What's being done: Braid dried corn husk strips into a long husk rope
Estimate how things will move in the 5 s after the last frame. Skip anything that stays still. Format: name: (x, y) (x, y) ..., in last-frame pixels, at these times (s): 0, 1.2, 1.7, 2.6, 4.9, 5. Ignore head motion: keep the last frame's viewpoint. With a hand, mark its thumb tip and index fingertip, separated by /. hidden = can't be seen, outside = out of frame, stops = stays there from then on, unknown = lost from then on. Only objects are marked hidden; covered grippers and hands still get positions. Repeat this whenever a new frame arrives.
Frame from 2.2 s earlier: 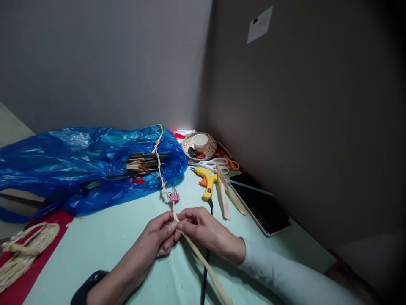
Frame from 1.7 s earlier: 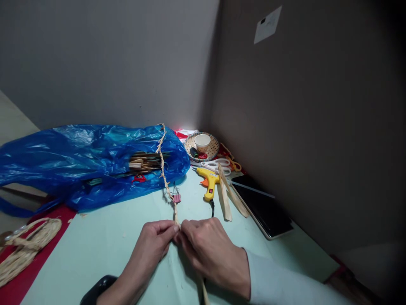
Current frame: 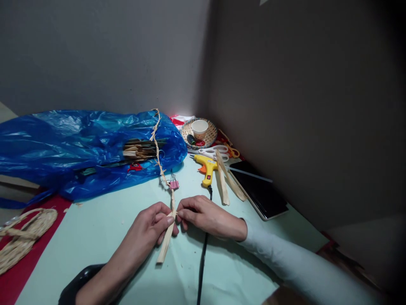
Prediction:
dried corn husk strip: (234, 185) (234, 185) (234, 185) (234, 185) (228, 182) (227, 194)
left hand: (180, 213)/(174, 219) (174, 222)/(178, 222) (185, 214)/(177, 227) (175, 211)/(179, 218) unknown
right hand: (180, 212)/(181, 226) (174, 215)/(178, 219) (184, 214)/(186, 223) (176, 223)/(179, 219) (216, 157)/(215, 161) (202, 174)/(201, 176)

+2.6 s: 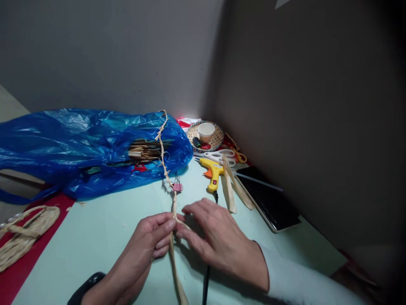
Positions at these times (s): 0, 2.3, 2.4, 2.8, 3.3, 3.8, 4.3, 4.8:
dried corn husk strip: (241, 192) (234, 190) (234, 203) (216, 230) (223, 231) (226, 238) (195, 254) (206, 247)
right hand: (181, 230)/(184, 226) (224, 162)/(223, 166) (210, 179)/(208, 181) (185, 217)/(191, 215) (194, 209)/(197, 211) (199, 216)/(200, 212) (185, 247)/(188, 257) (186, 226)/(192, 230)

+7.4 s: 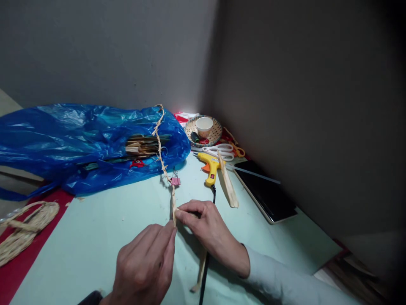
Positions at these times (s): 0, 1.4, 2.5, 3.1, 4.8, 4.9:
left hand: (174, 237)/(183, 230) (166, 246)/(178, 229) (188, 221)/(182, 228) (177, 217)/(180, 223) (179, 217)/(179, 220) (183, 219)/(183, 225)
right hand: (176, 213)/(174, 225) (177, 218)/(171, 229) (181, 226)/(182, 238) (178, 218)/(174, 220) (175, 221)/(176, 234) (175, 222)/(175, 236)

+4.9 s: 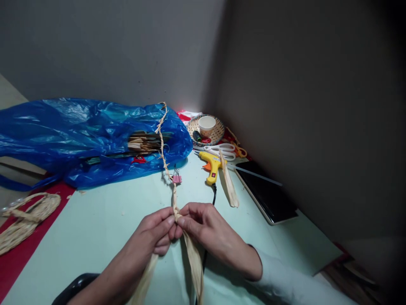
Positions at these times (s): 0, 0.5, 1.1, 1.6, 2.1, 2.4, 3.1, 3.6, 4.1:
left hand: (183, 216)/(183, 222) (179, 218)/(170, 238) (175, 218)/(176, 231) (177, 224)/(175, 225) (175, 222)/(177, 230) (174, 229)/(170, 250) (174, 224)/(177, 225) (187, 224)/(180, 237) (179, 225)/(187, 225)
right hand: (175, 218)/(175, 232) (183, 228)/(184, 238) (180, 233)/(175, 225) (172, 223)/(173, 230) (175, 224)/(178, 230) (179, 225)/(177, 233) (174, 221)/(178, 224) (182, 225)/(188, 238) (173, 260)/(175, 263)

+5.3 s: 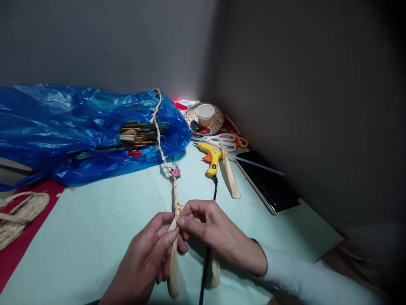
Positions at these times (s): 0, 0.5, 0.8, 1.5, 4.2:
dried corn husk strip: (230, 175) (230, 175) (230, 175) (230, 175) (230, 204)
left hand: (181, 224)/(182, 229) (171, 240)/(179, 246) (175, 245)/(180, 235) (179, 221)/(180, 229) (188, 218)/(183, 226)
right hand: (177, 219)/(181, 231) (184, 224)/(181, 234) (181, 226)/(182, 236) (184, 221)/(181, 230) (212, 181)/(214, 186)

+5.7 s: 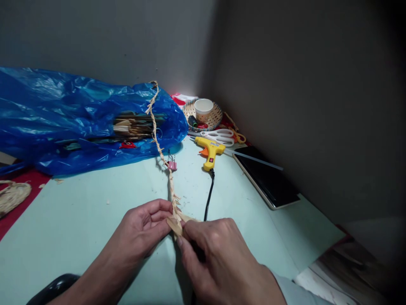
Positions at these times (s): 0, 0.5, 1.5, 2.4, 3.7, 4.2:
braided corn husk rope: (171, 178) (172, 178) (170, 181) (162, 180) (165, 180) (166, 179)
dried corn husk strip: (190, 241) (193, 248) (199, 282) (197, 283) hidden hidden
left hand: (185, 222)/(178, 213) (181, 217)/(178, 213) (182, 218)/(178, 223) (175, 223)/(169, 227) (163, 227)/(157, 256) (169, 253)/(180, 237)
right hand: (180, 241)/(189, 257) (184, 232)/(193, 249) (190, 233)/(188, 244) (160, 226)/(169, 235) (170, 219)/(172, 229) (169, 220)/(171, 230)

